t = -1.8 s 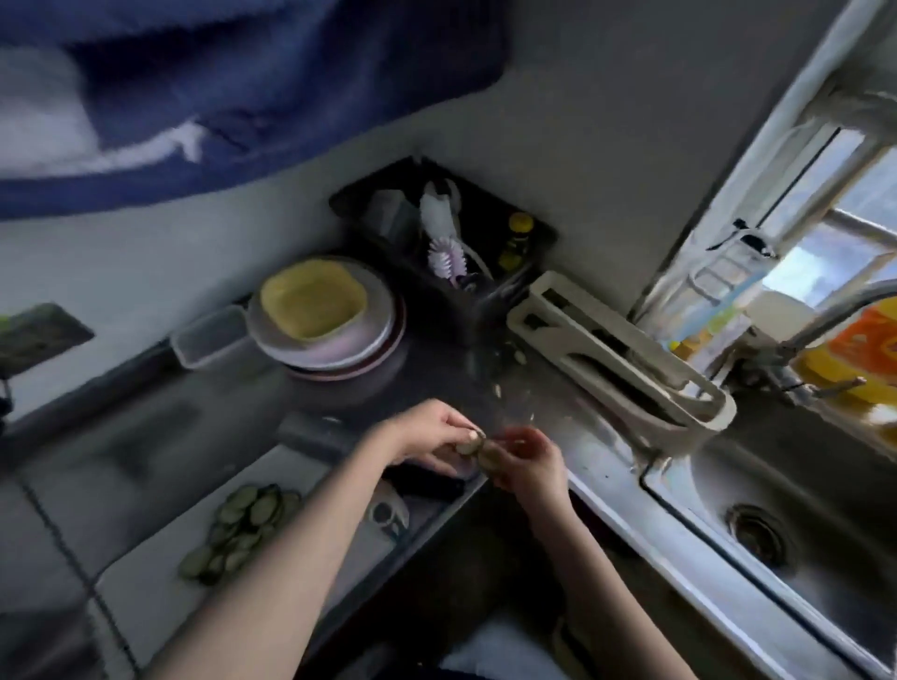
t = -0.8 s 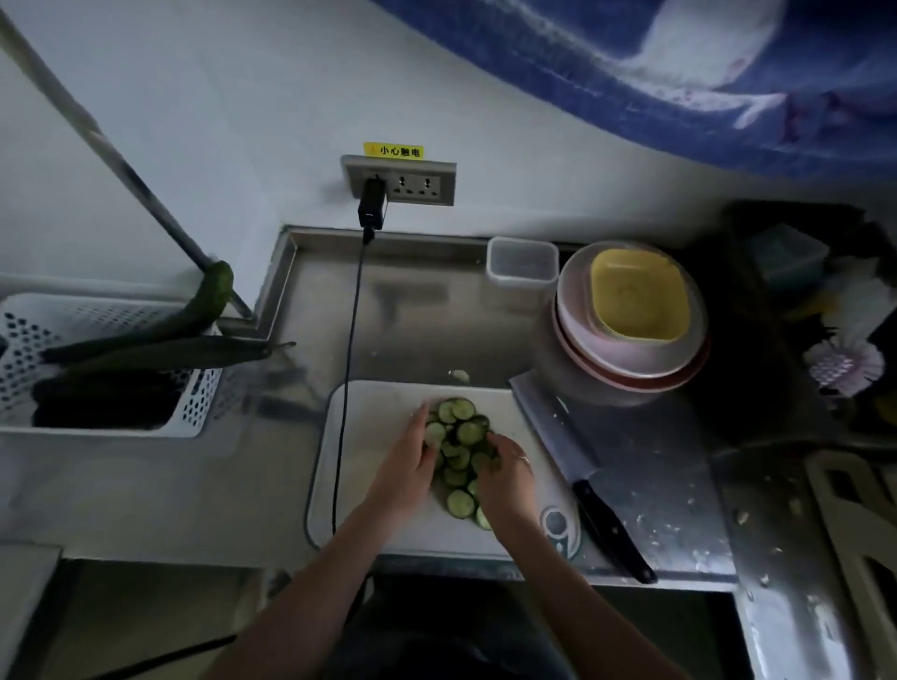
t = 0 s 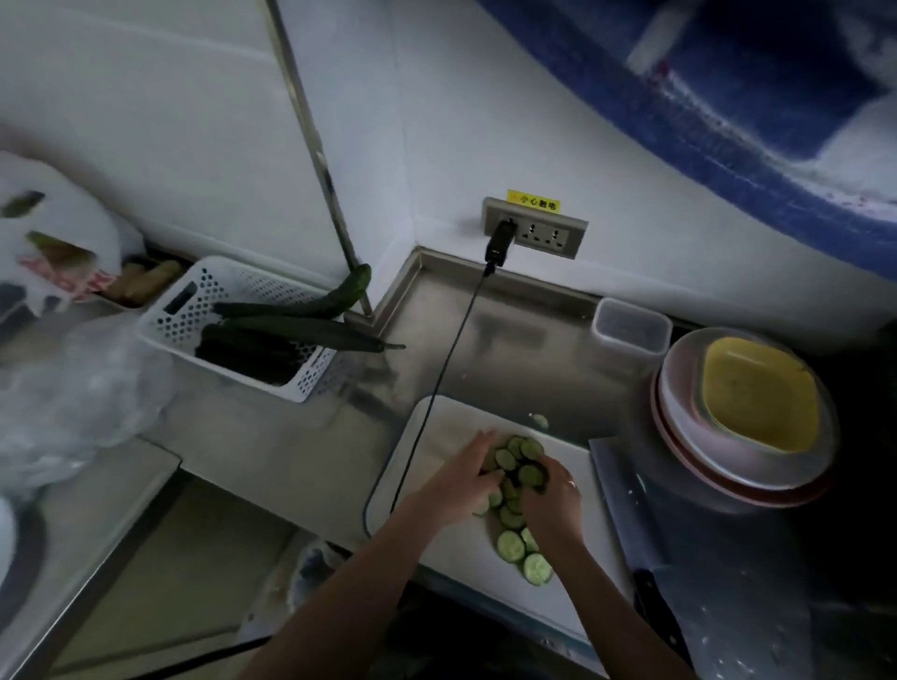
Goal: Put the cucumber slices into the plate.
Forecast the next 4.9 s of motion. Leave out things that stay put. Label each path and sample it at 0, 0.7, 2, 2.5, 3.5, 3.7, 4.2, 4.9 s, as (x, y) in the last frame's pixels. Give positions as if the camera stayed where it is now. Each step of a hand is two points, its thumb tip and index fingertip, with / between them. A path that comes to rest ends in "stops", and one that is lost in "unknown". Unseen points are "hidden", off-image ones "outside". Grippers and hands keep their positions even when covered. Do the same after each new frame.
white round plate: hidden outside outside outside (550, 381) (534, 362) (525, 354) (525, 354)
left hand: (499, 471)/(492, 428) (293, 464)/(303, 450) outside outside (482, 405)/(497, 402) (476, 382)/(484, 380) (464, 407)/(467, 389) (527, 484)/(517, 429)
right hand: (533, 492)/(535, 461) (342, 471)/(335, 467) (1, 562)/(40, 529) (101, 524)/(103, 505) (595, 401)/(585, 414) (567, 403)/(572, 412) (618, 499)/(653, 482) (639, 571)/(647, 554)

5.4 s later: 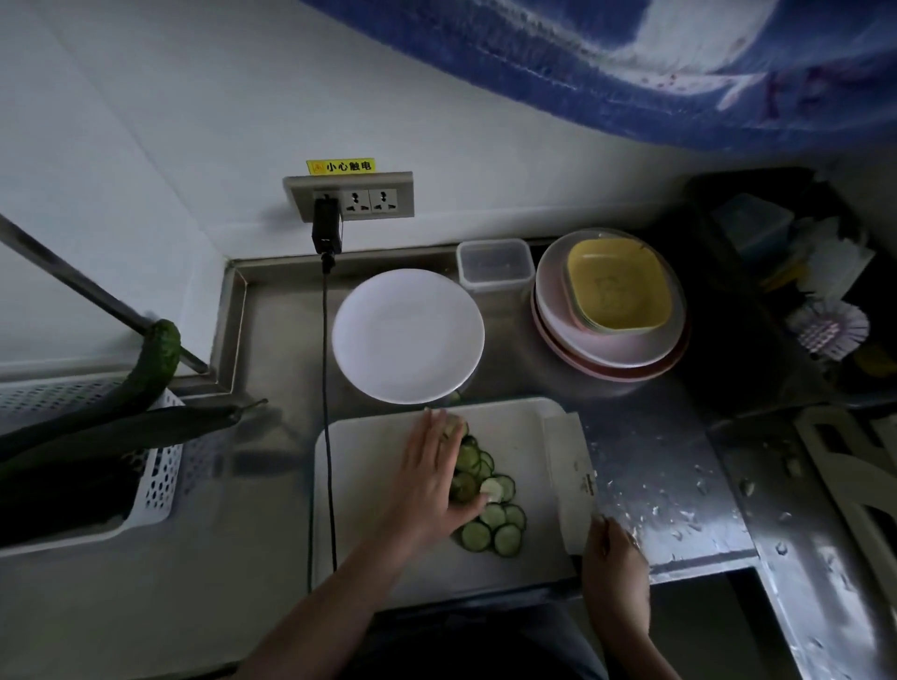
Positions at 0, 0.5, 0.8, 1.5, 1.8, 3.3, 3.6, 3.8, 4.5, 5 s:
black-handled cleaver: (582, 522) (564, 536) (559, 551) (559, 532) (577, 516) (503, 381) (547, 438) (554, 456) (523, 479) (517, 433)
pile of cucumber slices: (479, 491) (471, 478) (486, 485) (475, 473) (486, 466) (468, 477) (468, 477) (471, 482) (485, 467) (498, 387)
left hand: (490, 491)/(462, 423) (514, 506)/(498, 450) (480, 471)/(451, 432) (537, 498)/(529, 457) (539, 468)/(539, 427) (397, 361)/(384, 346) (435, 460)/(432, 436) (458, 480)/(432, 426) (521, 457)/(522, 424) (536, 384)/(534, 354)
right hand: (598, 519)/(587, 546) (570, 542)/(559, 557) (552, 550)/(538, 572) (544, 539)/(528, 558) (556, 519)/(543, 543) (518, 391)/(511, 419) (565, 445)/(563, 473) (571, 457)/(566, 484) (527, 489)/(512, 502) (525, 429)/(506, 455)

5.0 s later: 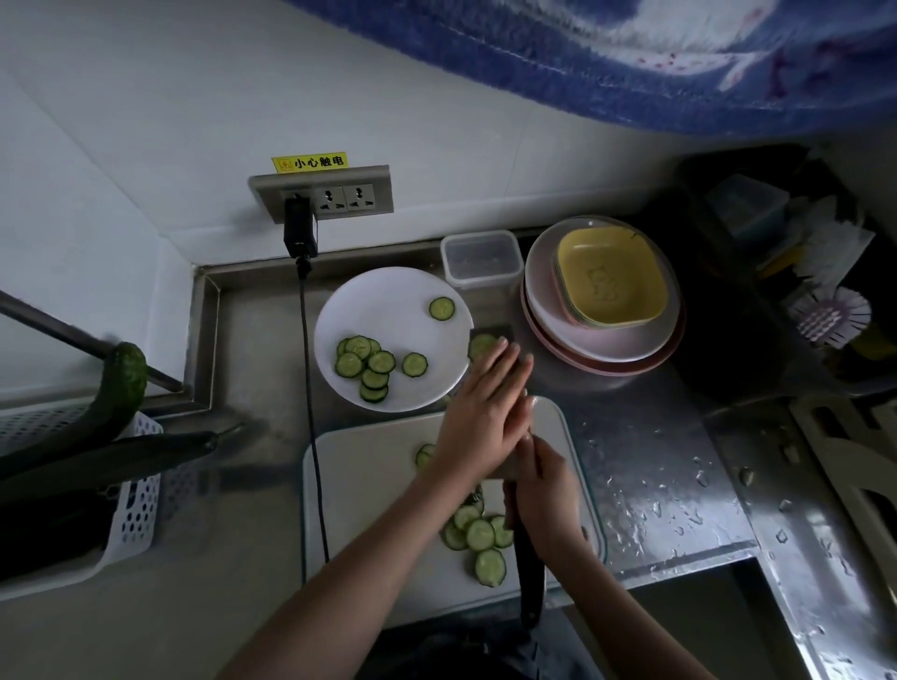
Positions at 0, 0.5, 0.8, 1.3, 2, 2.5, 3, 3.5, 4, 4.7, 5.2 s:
black-handled cleaver: (514, 456) (448, 376) (450, 375) (522, 411) (560, 514) (552, 519) (505, 508) (523, 509) (553, 510) (566, 501) (515, 492)
pile of cucumber slices: (491, 393) (407, 342) (393, 350) (379, 359) stops
small dark cucumber end: hidden hidden hidden (472, 441) (472, 441) (472, 441) (472, 441) (497, 438) (528, 435) (538, 446) (546, 454)
left hand: (531, 389)/(527, 356) (427, 336)/(422, 333) (410, 333)/(412, 319) (396, 380)/(405, 363) (506, 594)/(509, 512) (503, 496)/(473, 439) (491, 483)/(446, 431) (496, 458)/(485, 424) (520, 449)/(517, 428) (492, 461)/(485, 437) (474, 497)/(427, 461)
right hand: (521, 435)/(502, 463) (461, 368)/(450, 400) (466, 364)/(460, 394) (535, 407)/(532, 436) (571, 507)/(566, 543) (564, 510)/(554, 545) (517, 503)/(506, 529) (536, 504)/(530, 532) (566, 507)/(563, 541) (576, 496)/(571, 527) (526, 482)/(525, 510)

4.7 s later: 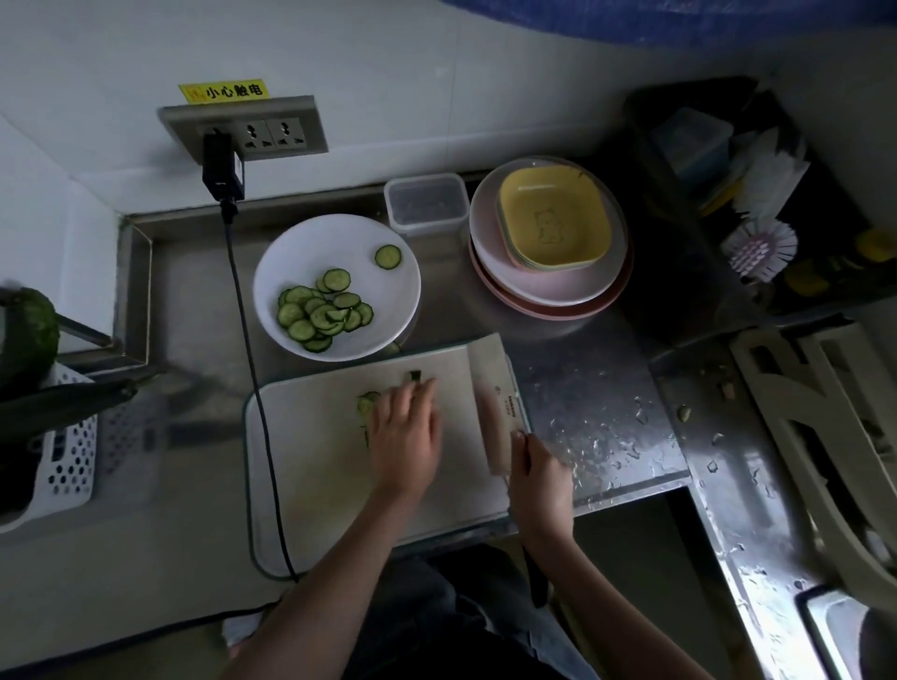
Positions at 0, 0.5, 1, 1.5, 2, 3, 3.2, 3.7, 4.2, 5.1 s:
black-handled cleaver: (507, 440) (458, 434) (447, 465) (449, 469) (448, 469) (388, 347) (391, 344) (406, 341) (462, 423) (444, 462)
left hand: (434, 405)/(429, 383) (418, 439)/(374, 409) (427, 431)/(383, 394) (424, 416)/(392, 378) (419, 391)/(397, 353) (362, 280)/(341, 288) (346, 279)/(333, 260) (334, 305)/(321, 271) (352, 415)/(349, 387) (376, 462)/(330, 424)
right hand: (516, 435)/(512, 464) (468, 423)/(468, 450) (455, 456)/(457, 478) (457, 465)/(461, 490) (457, 463)/(454, 492) (398, 334)/(391, 364) (402, 329)/(396, 358) (415, 334)/(412, 364) (470, 415)/(475, 454) (451, 456)/(461, 474)

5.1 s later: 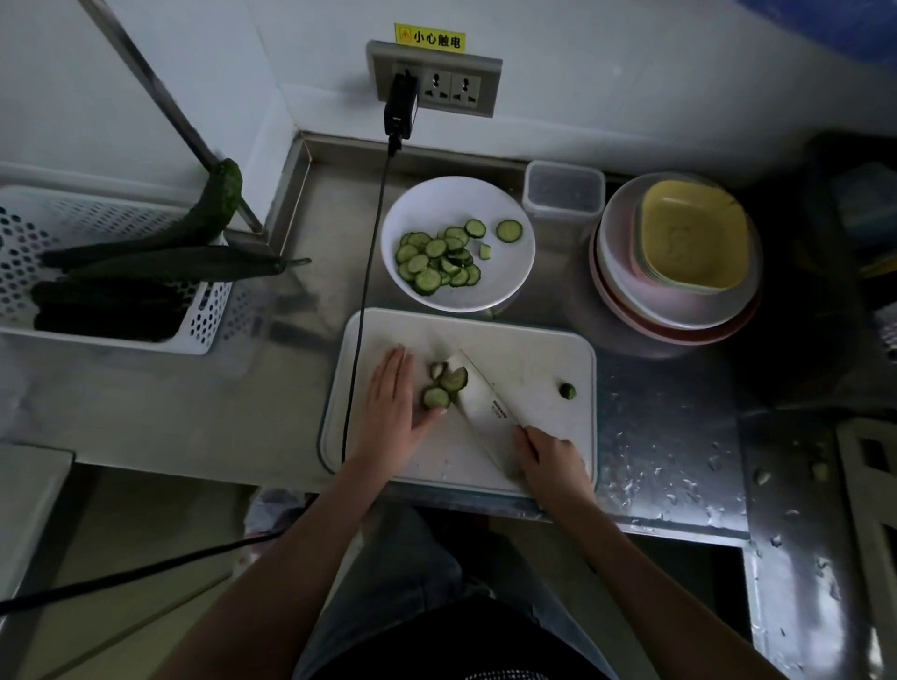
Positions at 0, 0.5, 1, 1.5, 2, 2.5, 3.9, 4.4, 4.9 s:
white round plate: (458, 244) (458, 244) (458, 244) (458, 244) (458, 244) (458, 244) (456, 240) (425, 234) (431, 233)
black-handled cleaver: (505, 432) (484, 431) (498, 322) (491, 268) (506, 265) (522, 255) (559, 319) (553, 378) (544, 380)
pile of cucumber slices: (440, 257) (440, 257) (440, 257) (440, 257) (440, 257) (441, 243) (450, 250) (419, 242) (428, 243)
left hand: (444, 409)/(412, 362) (482, 388)/(458, 350) (511, 275)/(502, 232) (506, 248)/(504, 239) (443, 260)/(450, 248) (473, 277)/(477, 257) (438, 278)/(392, 234) (389, 256)/(378, 238) (402, 278)/(382, 255)
right hand: (515, 428)/(516, 450) (486, 431)/(474, 452) (513, 328)/(493, 350) (504, 273)/(489, 295) (517, 258)/(507, 290) (538, 251)/(525, 285) (571, 319)/(562, 341) (560, 376)/(550, 402) (554, 373)/(542, 401)

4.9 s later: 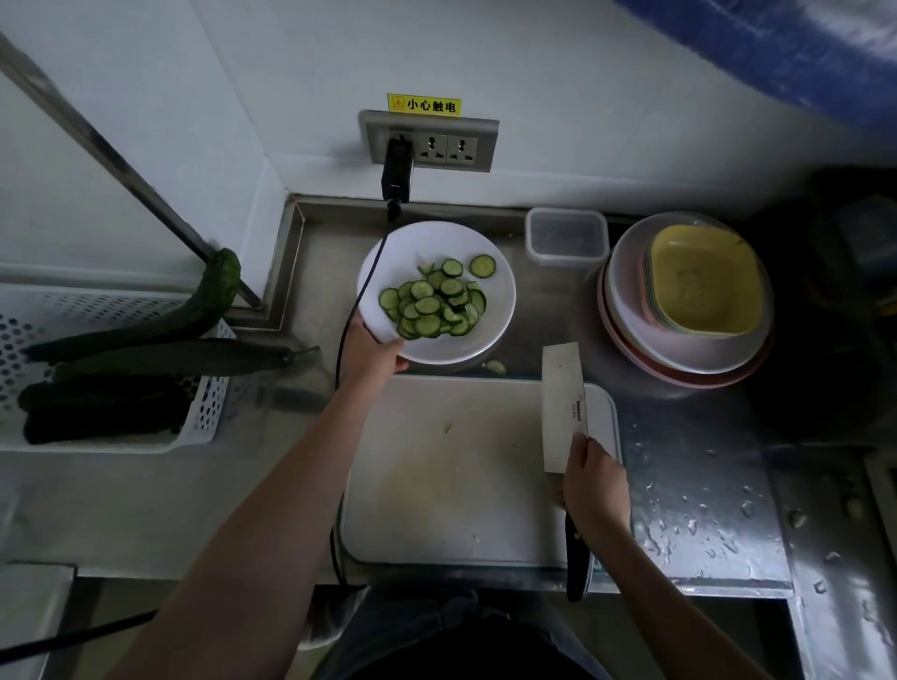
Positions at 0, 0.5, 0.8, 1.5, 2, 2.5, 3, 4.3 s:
white round plate: (436, 292) (442, 300) (391, 287) (463, 316) (455, 298) (454, 307) stops
black-handled cleaver: (566, 439) (548, 448) (550, 457) (550, 457) (550, 457) (550, 457) (550, 457) (590, 512)
pile of cucumber slices: (433, 301) (439, 309) (390, 295) (452, 324) (449, 305) (448, 314) stops
black power cable: (338, 367) (338, 367) (338, 367) (338, 367) (338, 367) (338, 367) (338, 367) (288, 494)
left hand: (410, 340)/(386, 317) (397, 350)/(398, 324) (361, 351)/(349, 312) (409, 339)/(399, 336) (405, 340)/(395, 337) (395, 345)/(393, 350) (408, 438)/(409, 437) (325, 478)/(320, 469)
right hand: (576, 431)/(565, 458) (558, 410)/(573, 411) (470, 362)/(467, 323) (496, 354)/(493, 310) (496, 348)/(510, 318) (514, 360)/(514, 329) (599, 479)/(616, 485) (590, 570)/(601, 547)

